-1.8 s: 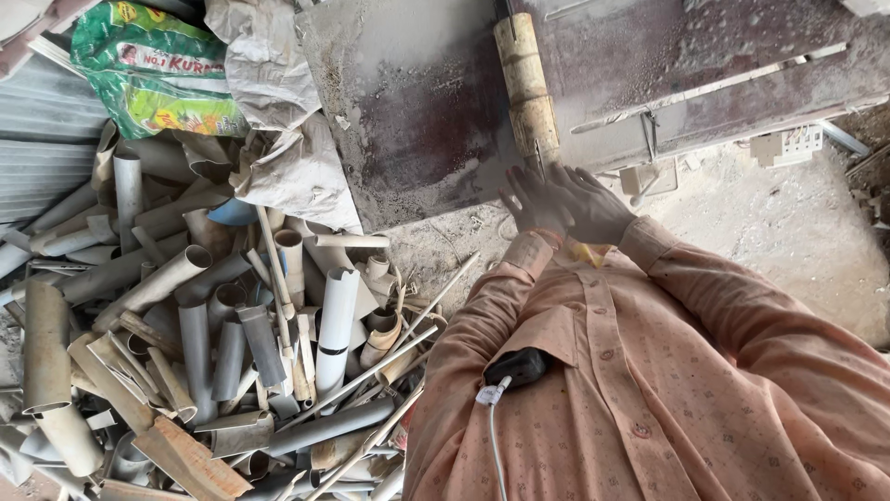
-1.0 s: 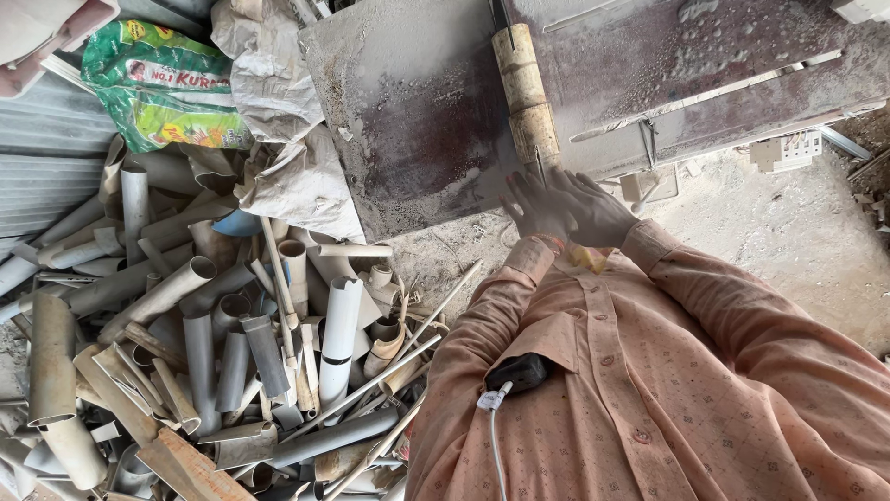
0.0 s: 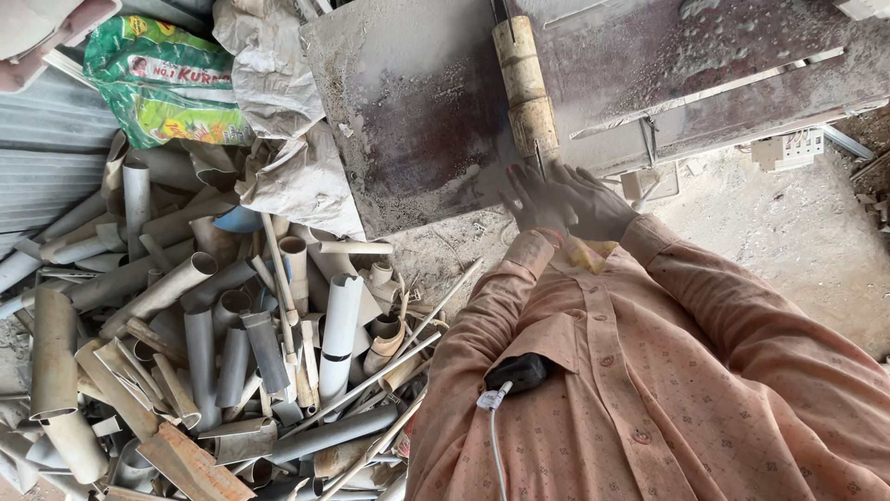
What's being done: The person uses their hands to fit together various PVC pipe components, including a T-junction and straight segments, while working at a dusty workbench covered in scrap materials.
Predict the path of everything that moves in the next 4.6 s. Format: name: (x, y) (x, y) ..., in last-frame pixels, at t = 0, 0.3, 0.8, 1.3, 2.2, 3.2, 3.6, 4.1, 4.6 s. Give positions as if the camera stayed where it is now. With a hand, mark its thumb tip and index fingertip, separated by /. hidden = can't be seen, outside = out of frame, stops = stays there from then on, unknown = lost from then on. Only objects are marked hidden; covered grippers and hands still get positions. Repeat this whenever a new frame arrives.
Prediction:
stained beige PVC pipe with coupling: (530, 117) (531, 117) (529, 127) (528, 112) (530, 107) (526, 106) (525, 101) stops
left hand: (573, 205)/(532, 168) (565, 196)/(529, 164) (538, 221)/(535, 186) (537, 211)/(541, 171) (543, 214)/(550, 177) (543, 214)/(532, 173) (539, 219)/(537, 173) (543, 219)/(545, 184) (552, 215)/(552, 174)
right hand: (566, 223)/(545, 183) (563, 223)/(549, 181) (564, 214)/(551, 196) (575, 212)/(551, 185) (561, 211)/(548, 179) (566, 204)/(544, 177) (570, 202)/(546, 174) (560, 197)/(544, 173) (560, 197)/(544, 168)

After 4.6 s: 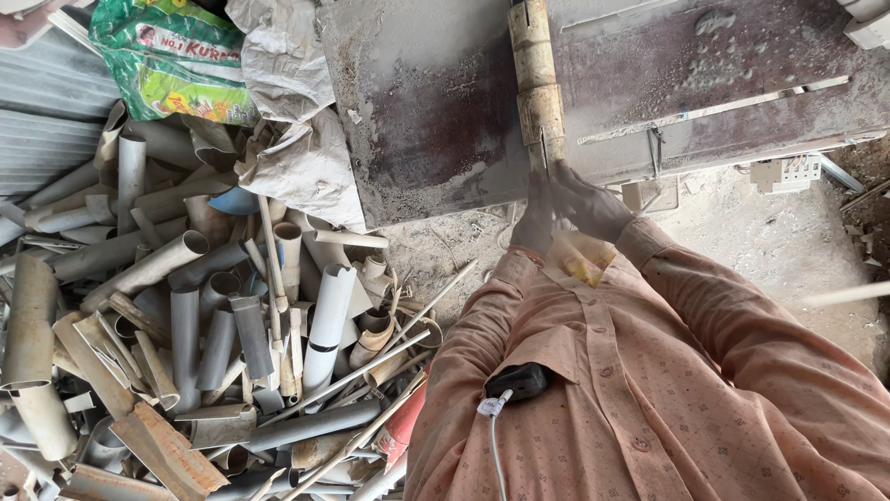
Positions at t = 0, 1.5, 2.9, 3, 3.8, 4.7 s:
left hand: (554, 223)/(558, 183) (554, 213)/(555, 172) (539, 224)/(546, 194) (559, 215)/(554, 177) (546, 206)/(543, 164) (542, 196)/(552, 163)

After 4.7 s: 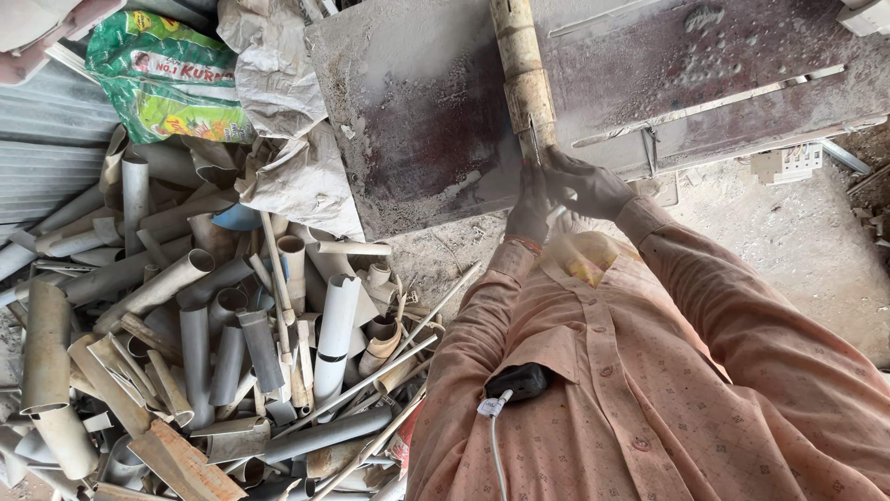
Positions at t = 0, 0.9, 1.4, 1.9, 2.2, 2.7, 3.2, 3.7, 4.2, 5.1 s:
stained beige PVC pipe with coupling: (527, 90) (518, 87) (525, 92) (523, 98) (524, 98) (547, 167) (614, 208) (616, 221) (564, 244) (578, 204)
left hand: (536, 195)/(544, 161) (534, 194)/(537, 160) (535, 216)/(544, 181) (527, 216)/(537, 186) (532, 212)/(537, 178) (578, 276)/(569, 236) (576, 236)/(532, 197) (575, 287)/(591, 280) (575, 269)/(593, 265) (595, 292)/(556, 240)
right hand: (557, 193)/(541, 165) (554, 184)/(536, 160) (564, 202)/(545, 178) (564, 200)/(547, 177) (560, 195)/(546, 174) (605, 272)/(590, 247) (696, 269)/(694, 253) (671, 308)/(655, 302) (606, 301)/(612, 297) (596, 287)/(610, 235)

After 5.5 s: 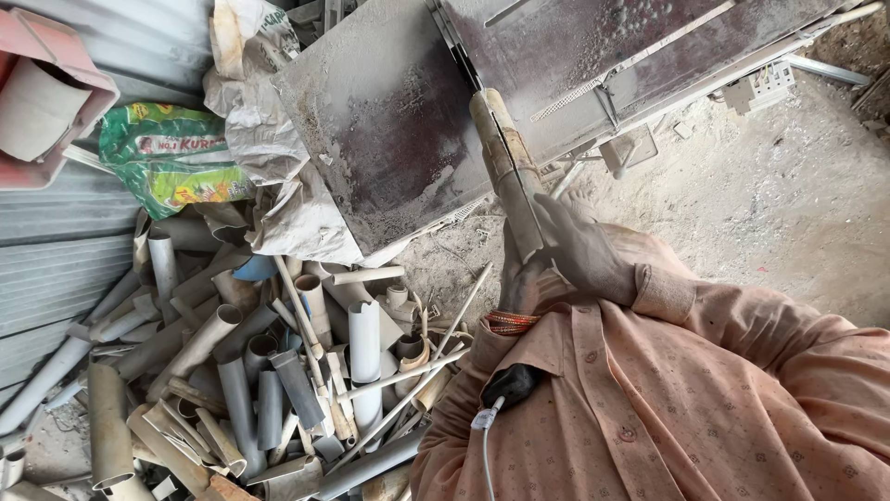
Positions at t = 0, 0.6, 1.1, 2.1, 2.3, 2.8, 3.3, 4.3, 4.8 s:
stained beige PVC pipe with coupling: (512, 170) (503, 160) (494, 159) (500, 171) stops
left hand: (539, 262)/(518, 233) (555, 246)/(525, 213) (549, 245)/(507, 213) (540, 254)/(497, 215) (538, 253)/(495, 216) (536, 251)/(494, 216) (538, 253)/(496, 216) (541, 262)/(506, 209) (544, 262)/(519, 225)
right hand: (535, 256)/(541, 199) (562, 237)/(548, 194) (543, 268)/(533, 204) (539, 243)/(541, 200) (536, 245)/(538, 201) (533, 247)/(535, 203) (537, 251)/(532, 203) (535, 255)/(533, 201) (534, 260)/(534, 195)

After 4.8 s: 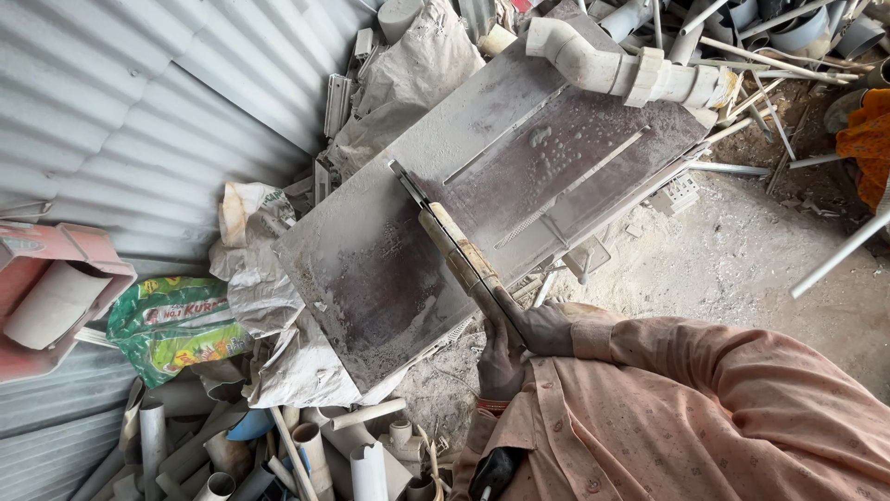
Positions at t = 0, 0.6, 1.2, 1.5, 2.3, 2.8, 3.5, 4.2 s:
stained beige PVC pipe with coupling: (473, 271) (464, 267) (461, 262) (461, 263) (459, 260) (457, 257) (453, 250) (450, 241)
left hand: (524, 344)/(495, 314) (517, 338)/(493, 314) (512, 333)/(494, 313) (511, 335)/(494, 315) (509, 336)/(493, 312) (508, 328)/(492, 304) (506, 318)/(491, 299) (504, 308)/(489, 288)
right hand: (514, 343)/(502, 285) (516, 338)/(500, 303) (521, 341)/(495, 310) (522, 331)/(495, 309) (517, 329)/(494, 310) (518, 322)/(493, 306) (517, 316)/(489, 301) (510, 306)/(486, 291)

